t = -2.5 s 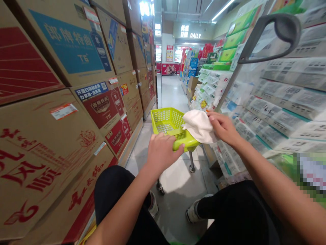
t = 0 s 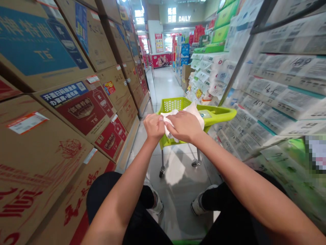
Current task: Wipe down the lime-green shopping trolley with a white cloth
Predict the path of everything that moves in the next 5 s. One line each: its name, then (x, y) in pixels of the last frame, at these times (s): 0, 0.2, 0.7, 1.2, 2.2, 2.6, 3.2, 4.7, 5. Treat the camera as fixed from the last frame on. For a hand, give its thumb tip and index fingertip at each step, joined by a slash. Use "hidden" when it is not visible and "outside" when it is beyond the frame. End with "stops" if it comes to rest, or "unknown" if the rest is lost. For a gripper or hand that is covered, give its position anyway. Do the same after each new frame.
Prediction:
lime-green shopping trolley: (183, 124) (179, 124) (174, 124) (173, 122) (176, 121) (177, 121) (177, 120) (175, 132) (177, 129)
white cloth: (190, 119) (173, 121) (184, 114) (192, 111) (187, 111) (180, 111) (186, 104) (219, 118) (181, 142)
left hand: (160, 118)/(160, 126) (153, 115)/(155, 122) (155, 115)/(152, 122) (154, 111)/(152, 119) (159, 106)/(159, 112) (155, 105)/(156, 112) (157, 105)/(159, 112) (169, 124)/(162, 124) (161, 122)/(156, 124)
right hand: (166, 125)/(169, 122) (177, 114)/(181, 115) (163, 118)/(167, 118) (192, 104)/(196, 108) (180, 103)/(185, 105) (173, 103)/(179, 105) (168, 107)/(171, 108) (231, 105)/(215, 106) (180, 129)/(179, 133)

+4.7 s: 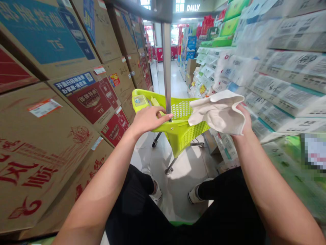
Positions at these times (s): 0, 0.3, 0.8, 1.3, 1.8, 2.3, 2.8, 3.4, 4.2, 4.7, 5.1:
lime-green shopping trolley: (177, 122) (179, 120) (181, 124) (182, 119) (182, 120) (180, 121) (183, 121) (180, 121) (180, 117) (173, 121) (171, 119)
white cloth: (220, 112) (183, 133) (204, 132) (178, 131) (196, 133) (209, 135) (172, 133) (177, 132) (175, 128) (200, 134) (197, 132)
left hand: (172, 115)/(165, 115) (165, 113)/(160, 115) (156, 112)/(151, 115) (156, 110)/(152, 113) (147, 100)/(149, 111) (146, 101)/(146, 111) (149, 103)/(147, 113) (150, 108)/(147, 114) (142, 106)/(144, 111) (167, 128)/(168, 125) (171, 127)/(166, 125)
right hand: (232, 100)/(217, 101) (182, 121)/(181, 125) (208, 126)/(210, 129) (183, 122)/(185, 126) (198, 128)/(198, 125) (216, 129)/(215, 133) (170, 122)/(169, 124) (178, 121)/(177, 124) (176, 122)/(178, 125) (203, 126)/(206, 131) (188, 125)/(189, 129)

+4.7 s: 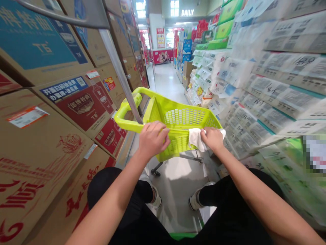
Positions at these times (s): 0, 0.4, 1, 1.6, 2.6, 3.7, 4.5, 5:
lime-green shopping trolley: (171, 126) (168, 124) (166, 124) (170, 121) (165, 124) (170, 125) (174, 123) (177, 123)
white cloth: (200, 138) (196, 136) (185, 136) (184, 136) (190, 144) (185, 162) (180, 157) (173, 160)
left hand: (164, 134)/(166, 131) (169, 132)/(164, 130) (169, 132)/(165, 132) (175, 130)/(170, 129) (157, 128)/(152, 125) (162, 132)/(153, 123) (161, 130)/(159, 119) unknown
right hand: (202, 130)/(205, 134) (186, 129)/(187, 133) (174, 126)/(174, 132) (189, 125)/(188, 130) (198, 137)/(199, 142) (195, 152)/(190, 144) (182, 155)/(188, 156) (172, 160)/(179, 157)

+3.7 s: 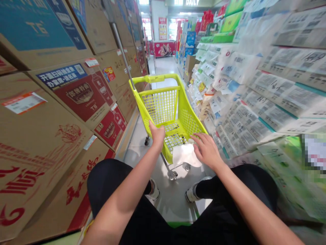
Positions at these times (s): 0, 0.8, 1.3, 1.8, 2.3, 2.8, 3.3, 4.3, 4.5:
lime-green shopping trolley: (171, 119) (175, 117) (178, 117) (182, 116) (184, 115) (180, 112) (180, 112) (180, 113) (178, 114)
white cloth: (185, 155) (181, 151) (174, 154) (183, 155) (184, 149) (183, 146) (186, 145) (182, 146) (181, 147)
left hand: (163, 125)/(154, 116) (161, 124)/(160, 113) unknown
right hand: (196, 146)/(191, 138) (182, 148)/(189, 149) (172, 153)/(179, 151) (166, 153)/(172, 153) (176, 152)/(185, 150) (179, 148)/(188, 145) (168, 145)/(175, 145) (170, 149)/(179, 147) (179, 150)/(187, 148)

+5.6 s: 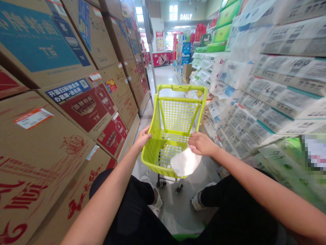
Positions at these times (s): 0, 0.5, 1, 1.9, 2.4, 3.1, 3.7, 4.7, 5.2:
lime-green shopping trolley: (175, 131) (180, 129) (186, 131) (196, 129) (194, 127) (195, 127) (192, 124) (193, 128) (187, 129)
white cloth: (185, 162) (167, 170) (171, 161) (187, 148) (190, 145) (169, 150) (192, 138) (172, 149) (214, 131)
left hand: (152, 137)/(154, 124) (154, 136)/(157, 129) (149, 144)/(146, 137) (155, 136)/(152, 127) (155, 135)/(152, 125) (154, 134)/(151, 125) (156, 132)/(153, 125) (152, 132)/(150, 125) (146, 133)/(146, 125)
right hand: (189, 147)/(192, 148) (177, 156)/(181, 158) (162, 171)/(167, 165) (162, 156)/(162, 150) (192, 138)/(200, 140) (167, 163)/(166, 148) (184, 146)/(189, 134) (169, 157)/(173, 141) (214, 128)/(217, 126)

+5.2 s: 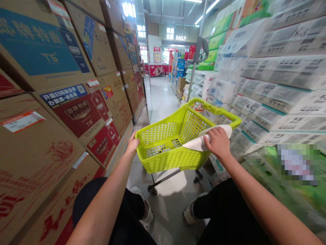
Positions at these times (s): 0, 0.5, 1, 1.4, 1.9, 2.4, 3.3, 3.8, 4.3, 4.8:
lime-green shopping trolley: (181, 137) (187, 136) (188, 134) (188, 134) (189, 134) (184, 136) (181, 138) (186, 136) (181, 138) (175, 141)
white cloth: (205, 140) (156, 161) (187, 150) (161, 159) (189, 148) (187, 147) (183, 150) (154, 159) (198, 144) (207, 135)
left hand: (141, 141)/(141, 132) (146, 141)/(144, 133) (148, 140)/(146, 132) (147, 141)/(145, 133) (148, 138)/(147, 130) (143, 139)/(143, 131) (136, 141)/(137, 131) (140, 141)/(140, 132) (136, 141)/(136, 130) (133, 134)/(132, 126)
right hand: (205, 137)/(208, 136) (151, 167)/(156, 159) (182, 143)/(186, 146) (163, 154)/(167, 154) (185, 141)/(191, 144) (189, 140)/(193, 143) (187, 144)/(189, 146) (150, 156)/(152, 157) (203, 138)/(204, 140) (215, 133)/(217, 136)

